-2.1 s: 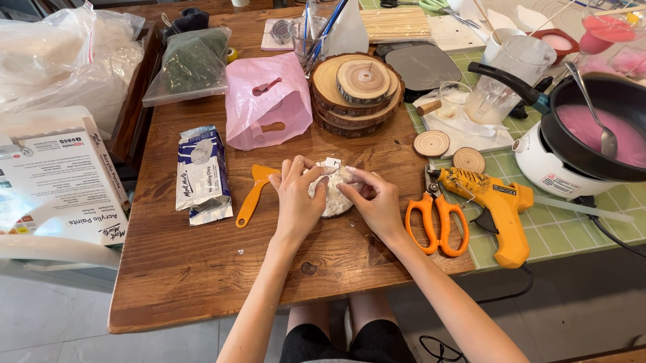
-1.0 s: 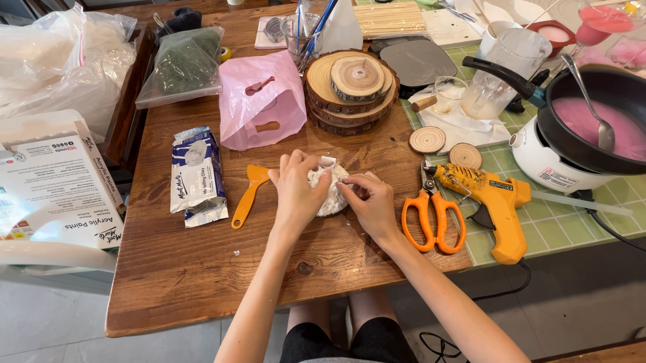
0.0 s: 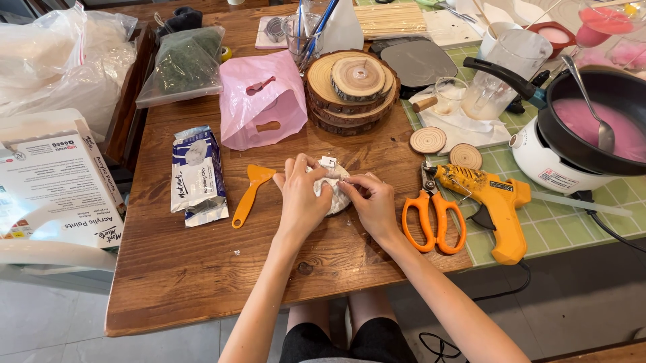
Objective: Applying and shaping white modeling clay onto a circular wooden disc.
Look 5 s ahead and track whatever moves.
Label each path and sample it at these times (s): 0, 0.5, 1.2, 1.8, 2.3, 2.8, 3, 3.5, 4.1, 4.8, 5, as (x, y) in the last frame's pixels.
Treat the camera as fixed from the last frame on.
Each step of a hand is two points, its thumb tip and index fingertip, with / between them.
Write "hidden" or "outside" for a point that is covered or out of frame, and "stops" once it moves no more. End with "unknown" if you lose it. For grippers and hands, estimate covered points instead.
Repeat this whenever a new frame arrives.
wooden disc covered with white clay: (329, 187) (328, 186) (322, 186) (322, 187) (311, 191) (316, 181) (318, 179) (318, 178) (320, 181) stops
left hand: (326, 187)/(330, 178) (337, 183)/(327, 173) (333, 214)/(331, 200) (337, 214)/(329, 201) (311, 217)/(313, 204) (304, 207)/(306, 194) (306, 203)/(308, 188) (304, 204)/(304, 197) (312, 223)/(315, 197) (304, 213)/(305, 198) (307, 218)/(308, 202)
right hand: (342, 185)/(344, 180) (342, 188)/(343, 174) (345, 195)/(345, 183) (345, 194)/(345, 186) (346, 208)/(345, 183) (328, 211)/(323, 190) (329, 207)/(325, 186) (329, 207)/(328, 184) (332, 202)/(326, 181) (321, 195)/(329, 185) (326, 211)/(331, 191)

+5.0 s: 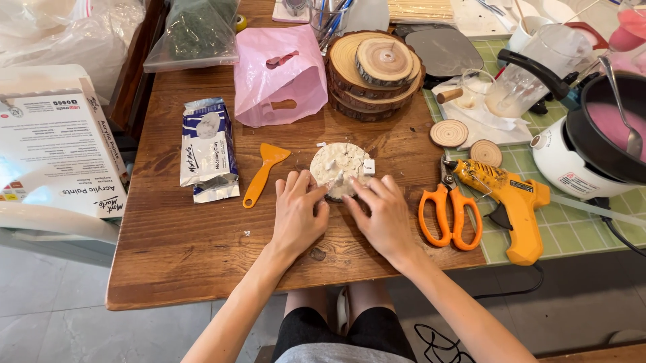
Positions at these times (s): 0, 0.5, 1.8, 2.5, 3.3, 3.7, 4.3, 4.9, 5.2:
left hand: (323, 205)/(326, 188) (323, 208)/(327, 191) (340, 182)/(333, 175) (343, 180)/(334, 173) (341, 182)/(334, 169) (334, 174)/(335, 166) (319, 189)/(319, 181) (337, 212)/(332, 194) (338, 217)/(336, 194)
right hand: (344, 199)/(350, 179) (348, 202)/(350, 182) (352, 209)/(352, 181) (351, 212)/(352, 182) (350, 213)/(352, 184) (350, 213)/(352, 183) (346, 210)/(351, 179) (352, 204)/(354, 177) (350, 193)/(347, 176)

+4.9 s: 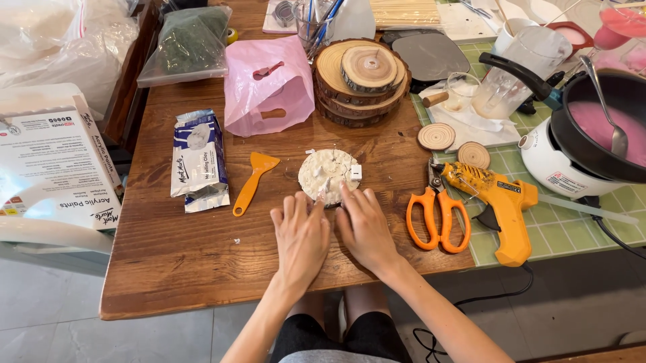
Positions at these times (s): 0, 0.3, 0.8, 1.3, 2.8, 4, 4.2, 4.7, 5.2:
wooden disc covered with white clay: (329, 177) (330, 177) (330, 176) (330, 179) (344, 207) stops
left hand: (324, 219)/(319, 202) (326, 223)/(324, 201) (324, 220)/(326, 192) (328, 222)/(325, 205) (335, 220)/(330, 191) (339, 223)/(342, 201) (345, 219)/(344, 202) (352, 224)/(347, 202) (349, 227)/(340, 206)
right hand: (340, 211)/(341, 184) (338, 199)/(335, 183) (335, 186)/(335, 178) (335, 190)/(335, 181) (364, 198)/(367, 186) (364, 197)/(368, 188) stops

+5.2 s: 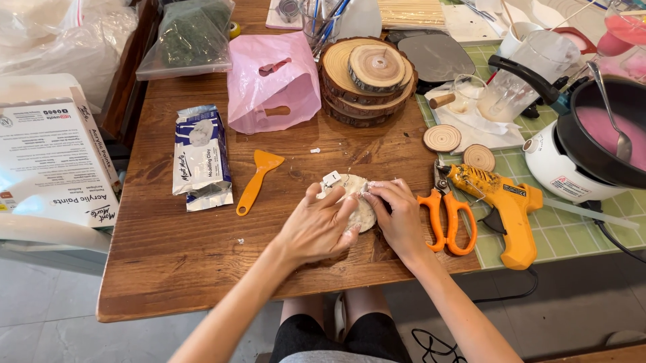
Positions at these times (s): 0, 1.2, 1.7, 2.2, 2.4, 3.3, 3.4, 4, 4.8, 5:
wooden disc covered with white clay: (347, 204) (347, 204) (342, 201) (341, 202) (342, 202) (320, 186) (320, 186) (341, 181) stops
left hand: (355, 225)/(346, 204) (352, 217)/(344, 195) (362, 234)/(362, 209) (379, 241)/(376, 218) (373, 241)/(372, 224) (290, 212)/(305, 198) (300, 209)/(285, 199) (317, 198)/(309, 172) (330, 188)/(321, 162) (331, 188)/(324, 165)
right hand: (368, 197)/(370, 189) (365, 198)/(368, 189) (380, 197)/(371, 174) (380, 205)/(383, 161) (377, 205)/(384, 161) (354, 211)/(350, 195) (345, 213)/(338, 192) (351, 211)/(347, 190) (347, 215)/(345, 194) (346, 216)/(346, 194)

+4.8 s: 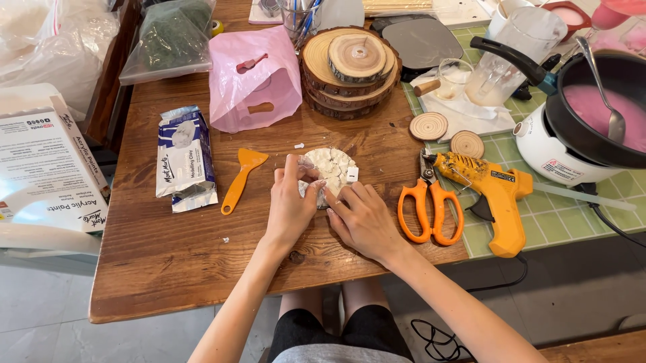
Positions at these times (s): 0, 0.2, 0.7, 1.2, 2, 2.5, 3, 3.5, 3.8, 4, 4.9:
left hand: (314, 185)/(303, 159) (315, 185)/(305, 163) (317, 185)/(307, 165) (315, 193)/(307, 176) (313, 205)/(302, 179) (312, 204)/(302, 179) (311, 205)/(302, 181) (311, 206)/(303, 184) (310, 207)/(302, 185) (314, 209)/(310, 192) (311, 203)/(301, 188)

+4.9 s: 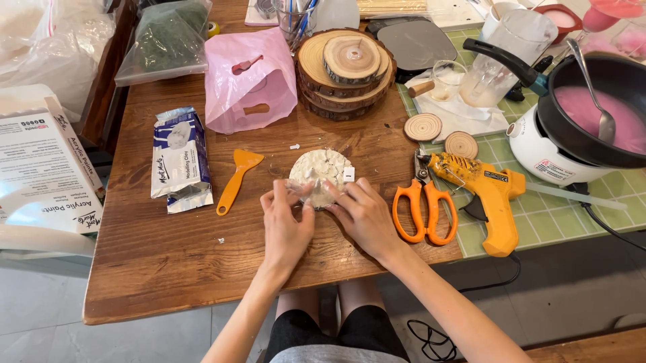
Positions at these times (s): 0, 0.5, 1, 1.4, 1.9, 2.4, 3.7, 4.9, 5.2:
wooden disc covered with white clay: (320, 178) (322, 177) (322, 177) (322, 177) (321, 177) (320, 175) (326, 193) stops
left hand: (308, 203)/(298, 187) (316, 218)/(307, 192) (308, 187)/(310, 174) (314, 187)/(314, 171) (311, 191)/(307, 182) (305, 198)/(290, 179) (308, 185)/(309, 174) (308, 183)/(302, 173) (304, 182)/(299, 177)
right hand: (330, 208)/(326, 182) (332, 211)/(326, 181) (334, 208)/(327, 183) (333, 208)/(325, 179) (334, 207)/(326, 186) (360, 175)/(364, 153) (352, 247)/(351, 219) (316, 169)/(310, 166) (316, 168)/(310, 167)

